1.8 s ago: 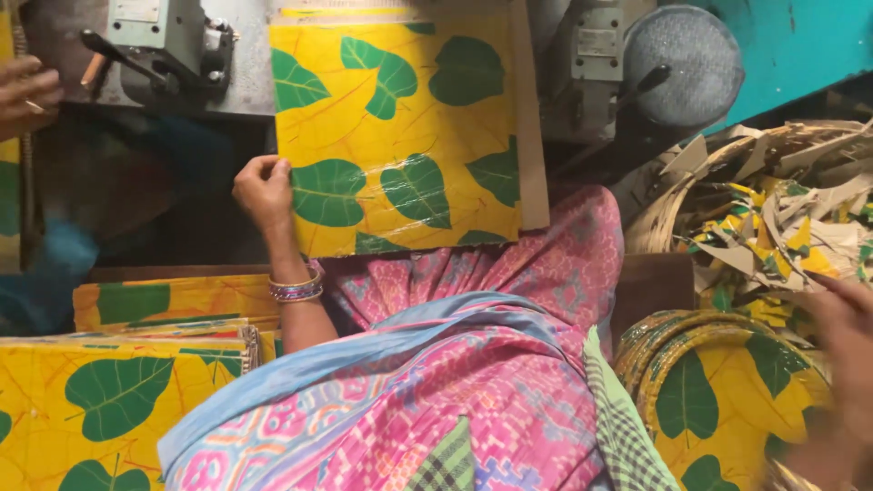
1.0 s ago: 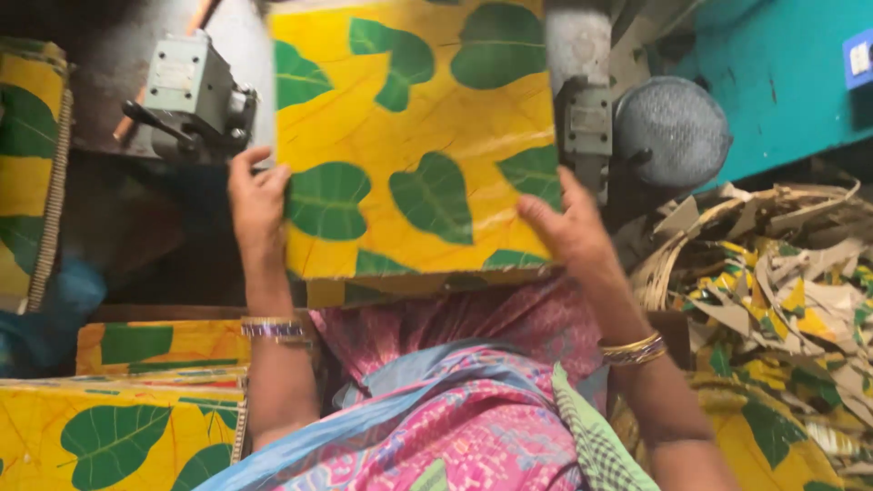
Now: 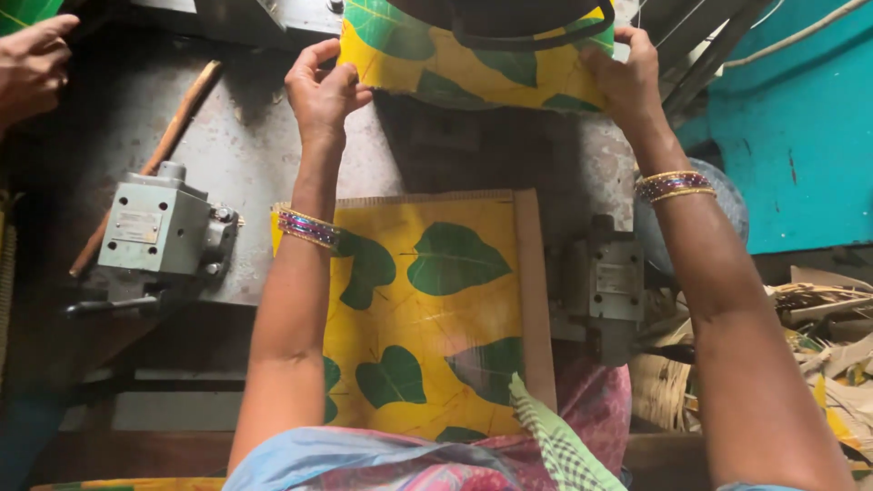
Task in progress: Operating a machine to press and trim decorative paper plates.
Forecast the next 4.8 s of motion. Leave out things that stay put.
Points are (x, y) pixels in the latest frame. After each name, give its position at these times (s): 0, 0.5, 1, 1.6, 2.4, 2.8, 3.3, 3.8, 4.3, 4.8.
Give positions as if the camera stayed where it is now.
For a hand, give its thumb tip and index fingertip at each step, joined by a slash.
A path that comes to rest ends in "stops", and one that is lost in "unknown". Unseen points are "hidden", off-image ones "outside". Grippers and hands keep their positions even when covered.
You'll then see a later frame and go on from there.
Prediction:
yellow leaf-print plate sheet: (475, 48) (471, 31) (467, 58) (467, 58) (464, 45) (456, 52) (463, 57) stops
black-handled valve lever: (701, 360) (701, 360) (701, 360) (650, 378) (646, 356) (646, 350) (650, 356) (657, 356) (664, 359) (683, 303)
left hand: (349, 65)/(340, 42) (336, 39)/(327, 15) (313, 80)/(286, 63) (462, 318)/(456, 306) (335, 30)/(339, 49) (327, 30)/(333, 50) (339, 218)/(342, 217) (342, 335)/(342, 330) (353, 331)/(354, 327) (375, 288)/(376, 283)
right hand: (587, 49)/(604, 31) (583, 33)/(609, 9) (672, 76)/(704, 43) (654, 388)/(650, 385) (658, 387)/(658, 382) (660, 380)/(662, 376) (660, 384)/(661, 381) (661, 377)/(661, 373) (666, 378)/(666, 372) (681, 293)/(681, 293)

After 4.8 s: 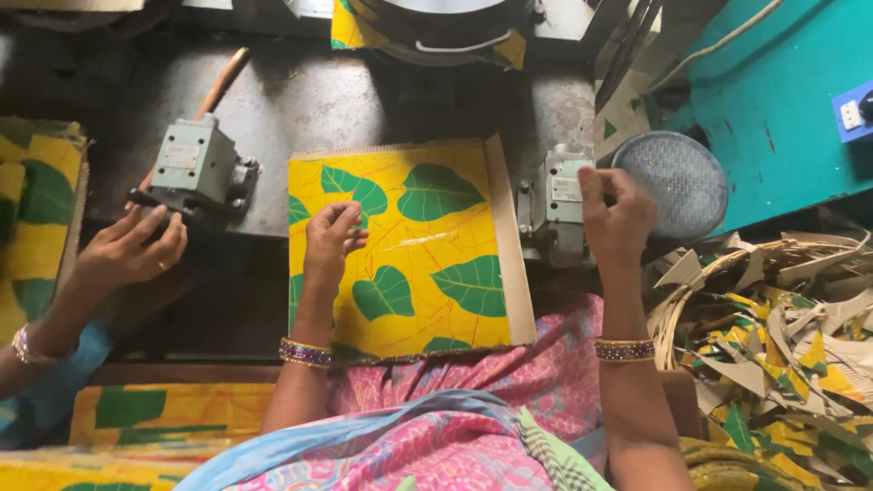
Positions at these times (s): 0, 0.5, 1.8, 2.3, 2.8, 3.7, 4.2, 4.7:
yellow leaf-print plate sheet: (430, 34) (430, 34) (430, 34) (430, 34) outside (428, 271) outside outside
yellow leaf-print plate sheet: (398, 250) (398, 250) (398, 250) (398, 250) (398, 250) (398, 250) (346, 225) (360, 246)
black-handled valve lever: (606, 191) (606, 159) (604, 149) (591, 155) (595, 158) (582, 214) stops
leaf-print paper trimming: hidden hidden (136, 112) outside hidden hidden hidden hidden
left hand: (353, 207)/(355, 207) (392, 121)/(394, 126) (163, 155)/(145, 158) outside (477, 54)/(458, 19) (388, 392)/(391, 359) (284, 294)/(271, 290) (262, 293)/(257, 287)
right hand: (591, 168)/(597, 175) (591, 136)/(592, 149) (589, 129)/(593, 138) (584, 136)/(588, 144) (588, 137)/(592, 142) (523, 304)/(527, 290) outside (699, 404)/(710, 401)

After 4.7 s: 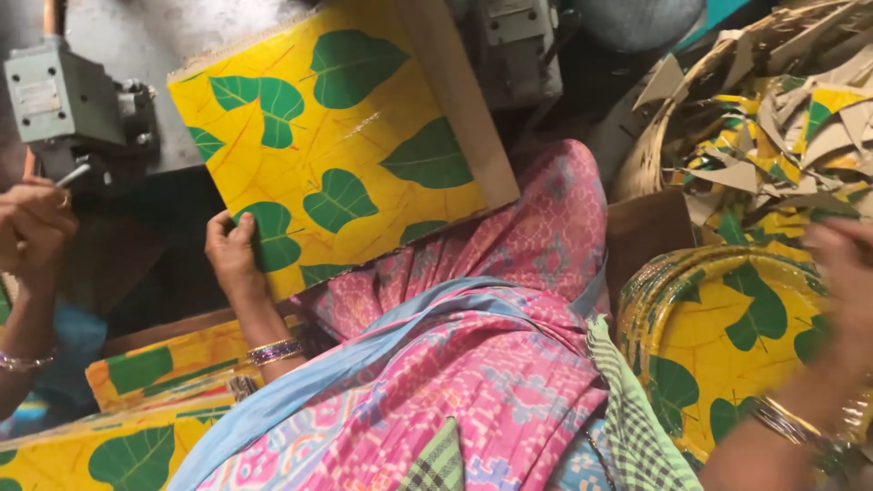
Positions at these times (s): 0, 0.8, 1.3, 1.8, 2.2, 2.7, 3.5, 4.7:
yellow leaf-print plate sheet: (331, 147) (343, 112) outside outside outside outside outside outside
black-handled valve lever: (559, 38) (559, 38) (559, 38) (559, 38) (559, 38) (559, 38) hidden (552, 91)
left hand: (246, 212)/(239, 209) (246, 205)/(219, 181) outside outside outside outside outside (364, 72)/(371, 74)
right hand: (693, 202)/(704, 197) (456, 120)/(455, 105) outside outside outside outside outside (529, 80)/(538, 73)

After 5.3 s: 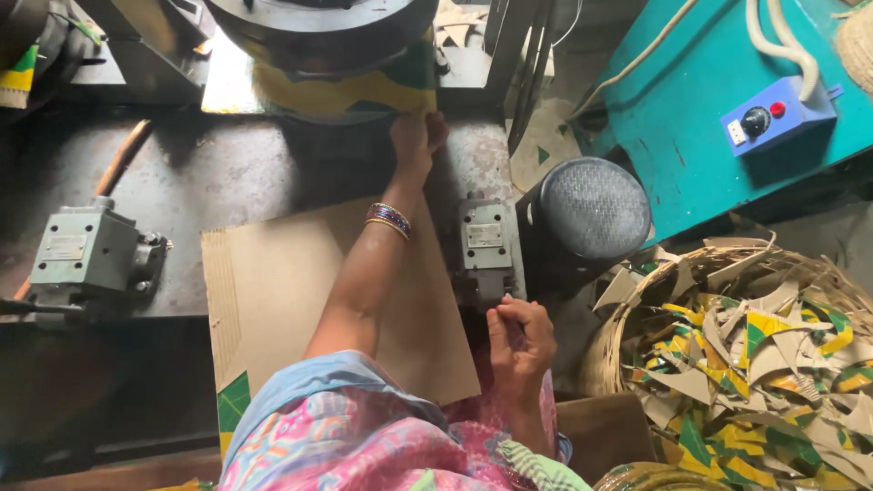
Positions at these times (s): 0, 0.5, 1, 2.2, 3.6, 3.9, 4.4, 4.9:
black-handled valve lever: (510, 307) (513, 301) (509, 303) (496, 240) (520, 194) (518, 179) (512, 194) (511, 187)
leaf-print paper trimming: hidden hidden hidden hidden (251, 180) outside hidden hidden
left hand: (425, 102)/(430, 112) (425, 106)/(433, 113) (427, 108)/(439, 121) (290, 326)/(299, 322) (190, 187)/(195, 192) outside (736, 339)/(807, 241) (394, 127)/(353, 82)
right hand: (494, 310)/(504, 309) (494, 305)/(504, 305) (491, 304)/(502, 304) (467, 238)/(475, 231) (489, 184)/(498, 186) (491, 174)/(502, 175) (490, 189)/(497, 188) (486, 178)/(497, 181)

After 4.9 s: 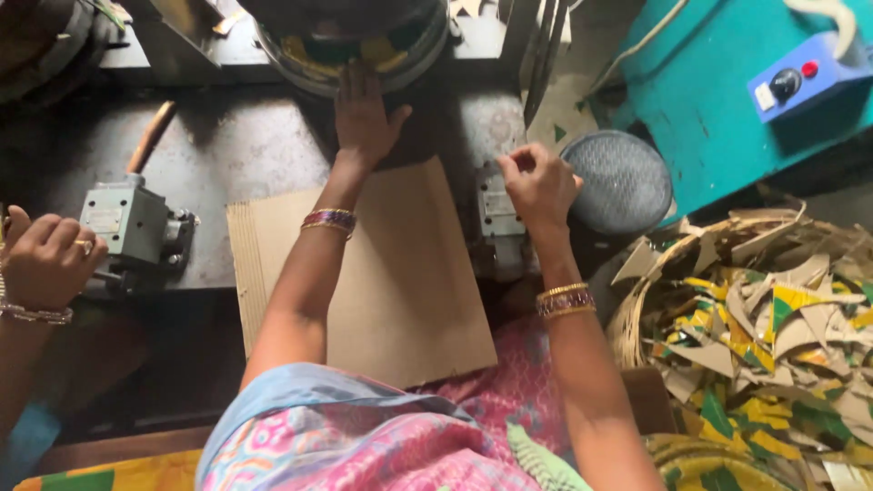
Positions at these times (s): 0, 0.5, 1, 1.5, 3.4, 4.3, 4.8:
yellow leaf-print plate sheet: (352, 48) (351, 29) (360, 21) (376, 65) outside stops
brown-backed leaf-print sheet with folded corner: (362, 280) (362, 280) (362, 280) (362, 280) (331, 252) (414, 327) (319, 302)
brown-backed leaf-print sheet: hidden hidden hidden hidden (244, 391) (399, 340) (436, 363)
black-handled valve lever: (527, 164) (526, 163) (527, 165) (532, 160) (535, 238) stops
left hand: (410, 106)/(370, 62) (383, 81)/(369, 63) (453, 49)/(404, 36) (382, 152)/(388, 135) (225, 341)/(223, 333) (225, 440)/(204, 443) (144, 386)/(182, 331)

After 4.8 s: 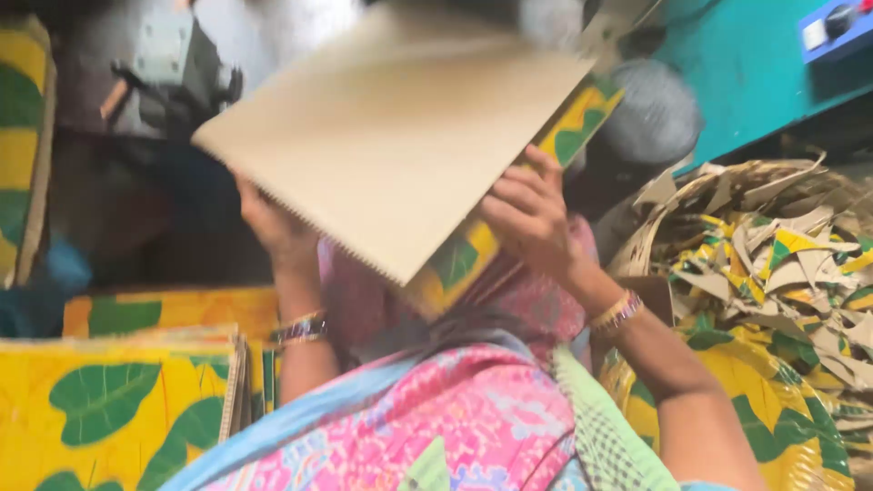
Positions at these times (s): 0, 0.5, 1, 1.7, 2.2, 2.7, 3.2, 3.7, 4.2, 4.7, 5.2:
brown-backed leaf-print sheet with folded corner: (396, 136) (422, 123) (317, 72) (271, 95) (344, 139) (337, 163) (360, 166) (352, 179) (370, 182) (367, 180) (355, 131)
brown-backed leaf-print sheet: (511, 198) (521, 155) (454, 119) (465, 166) (460, 116) stops
left hand: (237, 169)/(266, 134) (407, 205)/(357, 175) (296, 95)/(278, 72) (276, 208)/(248, 193) (375, 261)/(364, 249) (382, 271)/(372, 271) (385, 279)/(376, 276) (393, 284)/(382, 266) (398, 286)/(388, 271) (389, 286)/(375, 263) (359, 290)/(354, 278)
right hand: (488, 209)/(483, 200) (495, 208)/(480, 193) (504, 206)/(482, 196) (517, 236)/(481, 174) (385, 275)/(366, 232) (383, 200)/(382, 157) (493, 49)/(504, 59) (425, 103)/(424, 74) (381, 194)/(379, 166) (437, 111)/(453, 61) (441, 27)/(470, 43)

